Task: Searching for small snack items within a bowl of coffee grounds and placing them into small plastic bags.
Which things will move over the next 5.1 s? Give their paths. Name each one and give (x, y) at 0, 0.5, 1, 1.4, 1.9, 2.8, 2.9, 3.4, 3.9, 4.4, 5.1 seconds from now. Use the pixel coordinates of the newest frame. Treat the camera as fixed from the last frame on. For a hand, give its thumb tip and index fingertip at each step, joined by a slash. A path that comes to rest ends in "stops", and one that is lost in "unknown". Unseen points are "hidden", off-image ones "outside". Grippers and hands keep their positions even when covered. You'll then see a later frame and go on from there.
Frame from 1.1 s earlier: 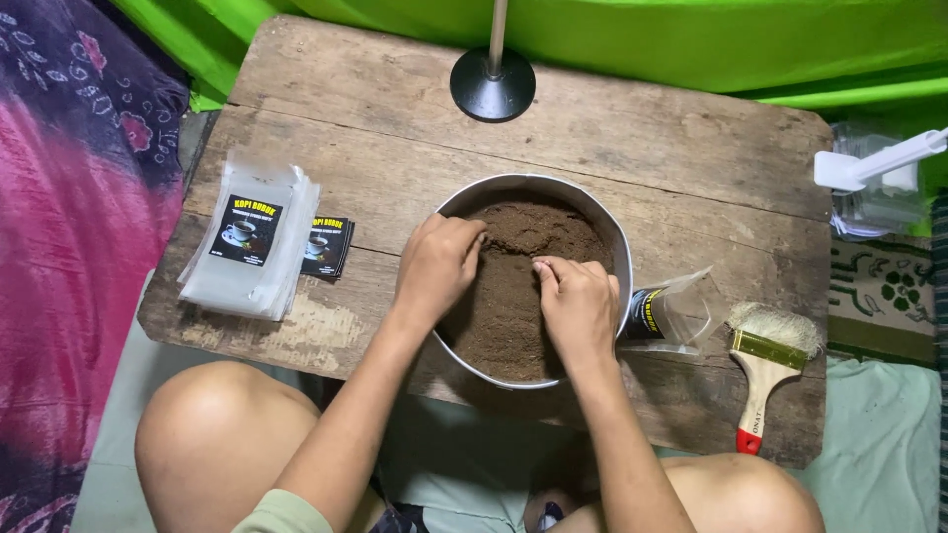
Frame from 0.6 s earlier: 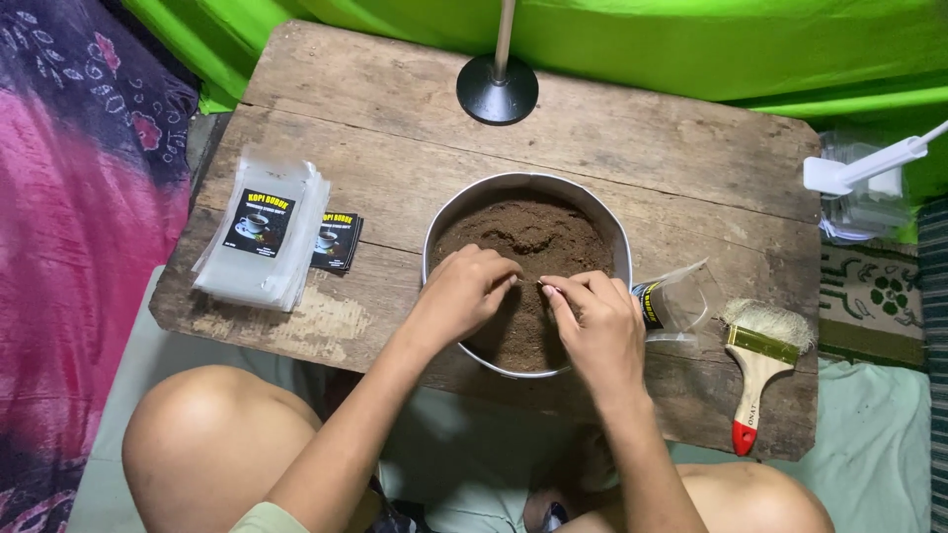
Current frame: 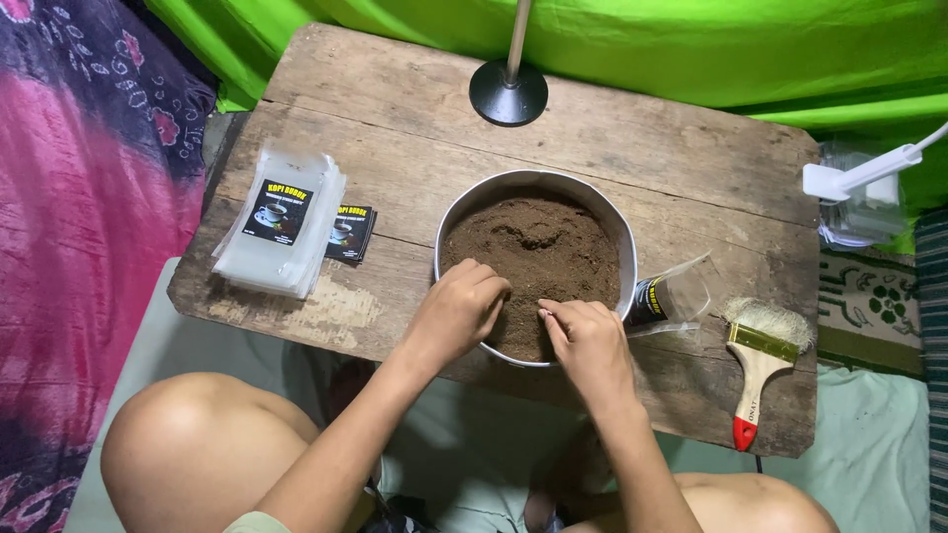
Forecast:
left hand: (500, 297)/(504, 292) (500, 290)/(502, 291) (505, 279)/(511, 279) (511, 278)/(512, 278) (486, 258)/(489, 256) (505, 308)/(505, 310) (504, 308)/(505, 310) (507, 280)/(512, 275) (497, 258)/(499, 254) (509, 278)/(511, 272) (491, 258)/(496, 251)
right hand: (546, 318)/(539, 308) (551, 313)/(542, 301) (551, 295)/(545, 287) (549, 278)/(543, 270) (555, 274)/(555, 270) (551, 315)/(541, 304) (548, 310)/(540, 300) (551, 290)/(544, 280) (554, 286)/(553, 283) (563, 274)/(560, 270) (551, 280)/(546, 279)

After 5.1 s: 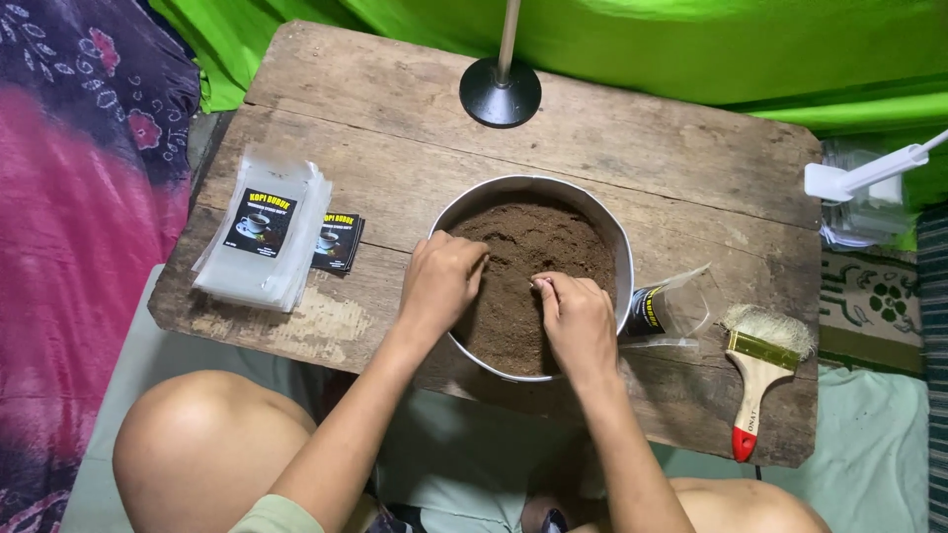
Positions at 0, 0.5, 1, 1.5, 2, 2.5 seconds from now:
left hand: (481, 262)/(486, 254) (501, 280)/(505, 275) (494, 321)/(492, 324) (496, 320)/(494, 319) (495, 300)/(491, 301) (503, 294)/(503, 294)
right hand: (543, 283)/(538, 282) (540, 278)/(537, 275) (538, 307)/(539, 305) (541, 301)/(537, 297) (545, 291)/(544, 292) (549, 273)/(541, 265)

